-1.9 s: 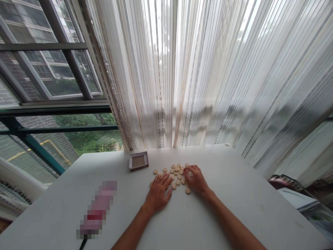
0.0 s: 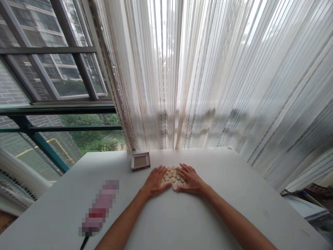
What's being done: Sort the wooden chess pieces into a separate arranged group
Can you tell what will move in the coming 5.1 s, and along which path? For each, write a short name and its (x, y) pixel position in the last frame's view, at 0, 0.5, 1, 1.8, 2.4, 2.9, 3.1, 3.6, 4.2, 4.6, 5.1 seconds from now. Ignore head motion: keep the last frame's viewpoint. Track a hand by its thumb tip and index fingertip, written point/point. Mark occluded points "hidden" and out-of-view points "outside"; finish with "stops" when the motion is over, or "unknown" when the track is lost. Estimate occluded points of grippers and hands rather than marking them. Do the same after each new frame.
pile of round wooden chess pieces: (173, 177) (173, 177) (173, 176) (174, 173) (181, 176) (182, 175) (180, 175) (173, 177) (172, 175) (171, 174) (175, 174)
left hand: (170, 185)/(168, 168) (167, 180)/(167, 171) (172, 185)/(169, 171) (172, 185)/(169, 167) (179, 172)/(179, 163) (186, 179)/(186, 166) (176, 174)/(175, 164) (172, 191)/(170, 167) (172, 183)/(172, 166) (172, 183)/(172, 166) (178, 187)/(177, 165)
right hand: (179, 191)/(176, 168) (178, 188)/(177, 169) (178, 186)/(178, 168) (181, 183)/(181, 167) (192, 178)/(188, 171) (194, 176)/(190, 170) (192, 179)/(190, 168) (180, 190)/(176, 167) (175, 183)/(173, 165) (175, 182)/(174, 168) (180, 178)/(178, 166)

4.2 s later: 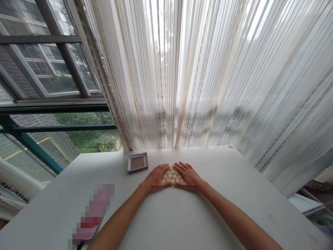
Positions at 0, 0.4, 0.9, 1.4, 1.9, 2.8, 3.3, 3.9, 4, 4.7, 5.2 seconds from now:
pile of round wooden chess pieces: (172, 176) (171, 176) (175, 176) (181, 175) (183, 175) (183, 174) (185, 173) (183, 174) (184, 174) (185, 174) (187, 174)
left hand: (172, 185)/(171, 166) (172, 185)/(171, 167) (178, 190)/(177, 166) (182, 185)/(182, 167) (185, 190)/(185, 168) (186, 182)/(186, 168) (184, 176)/(186, 169) (181, 177)/(185, 174) (182, 176)/(185, 173) (183, 176)/(187, 173) (187, 178)/(191, 175)
right hand: (175, 186)/(173, 165) (175, 184)/(173, 169) (180, 180)/(178, 166) (185, 186)/(183, 166) (189, 187)/(188, 166) (189, 181)/(187, 166) (192, 173)/(188, 166) (189, 178)/(185, 173) (189, 178)/(184, 173) (190, 175)/(186, 173) (193, 174)/(191, 174)

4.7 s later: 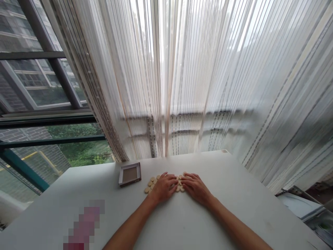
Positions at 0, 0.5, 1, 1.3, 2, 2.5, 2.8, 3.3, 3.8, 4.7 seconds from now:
pile of round wooden chess pieces: (179, 184) (182, 183) (181, 183) (170, 183) (171, 183) (170, 183) (177, 183) (175, 183) (176, 183) (173, 183)
left hand: (177, 187)/(181, 182) (181, 188)/(186, 185) (181, 187)/(184, 184) (183, 189)/(184, 183) (184, 187)/(187, 181) (185, 187)/(189, 183) (174, 180)/(176, 178) (175, 186)/(178, 185) (177, 187)/(180, 183) (168, 187)/(171, 181)
right hand: (185, 185)/(180, 182) (188, 183)/(185, 183) (188, 181)/(183, 179) (187, 185)/(184, 182) (197, 187)/(193, 182) (193, 186)/(188, 183) (194, 183)/(190, 180) (184, 184)/(180, 184) stops

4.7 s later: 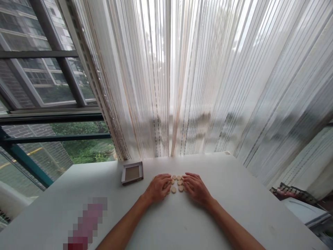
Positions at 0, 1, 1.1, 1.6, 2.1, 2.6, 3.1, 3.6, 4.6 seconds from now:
pile of round wooden chess pieces: (175, 183) (175, 182) (175, 182) (176, 183) (173, 183) (168, 184) (166, 183) (166, 183) (174, 184)
left hand: (170, 186)/(173, 181) (174, 188)/(176, 183) (174, 188)/(176, 184) (176, 189)/(180, 184) (166, 190)/(170, 181) (164, 191)/(168, 184) (162, 191)/(166, 186) (166, 189)/(168, 188) (170, 188)/(173, 185)
right hand: (186, 183)/(182, 183) (181, 187)/(178, 186) (181, 187)/(178, 186) (181, 187)/(178, 186) (182, 184)/(178, 184) (172, 184)/(168, 184) (169, 184)/(166, 183) (169, 183)/(166, 182) (189, 187)/(185, 177)

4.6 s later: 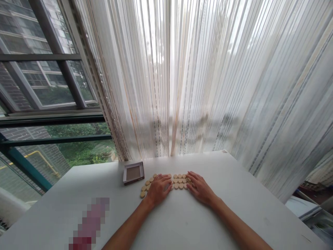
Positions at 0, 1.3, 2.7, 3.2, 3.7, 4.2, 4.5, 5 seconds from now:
left hand: (171, 186)/(174, 183) (158, 190)/(160, 180) (158, 195)/(156, 180) (160, 184)/(161, 175) (148, 197)/(150, 195) (157, 202)/(159, 203) (161, 206)/(163, 207) (159, 203)/(161, 204)
right hand: (189, 185)/(185, 175) (164, 188)/(160, 178) (184, 186)/(183, 174) (184, 186)/(182, 175) (197, 189)/(194, 187) (197, 187)/(194, 186) (194, 189)/(194, 188) (197, 187)/(195, 183)

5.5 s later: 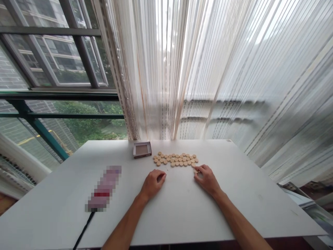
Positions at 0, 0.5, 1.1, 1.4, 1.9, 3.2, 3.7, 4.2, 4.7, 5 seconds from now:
round wooden chess piece with dark character: (198, 173) (175, 169) stops
left hand: (165, 175)/(166, 176) (174, 172)/(175, 170) (174, 172)/(175, 170) (174, 172)/(175, 170) (173, 172)/(175, 170) (175, 174)/(175, 169) (174, 174)/(175, 169) (175, 176)/(177, 172) (175, 174)/(176, 170) (175, 173)/(175, 170)
right hand: (197, 173)/(194, 169) (178, 172)/(176, 170) (176, 171)/(176, 170) (176, 171)/(175, 170) (176, 171)/(175, 171) (177, 171)/(177, 170) (177, 171)/(177, 171) (176, 170)/(177, 173) (177, 173)/(176, 171) (176, 173)/(176, 172)

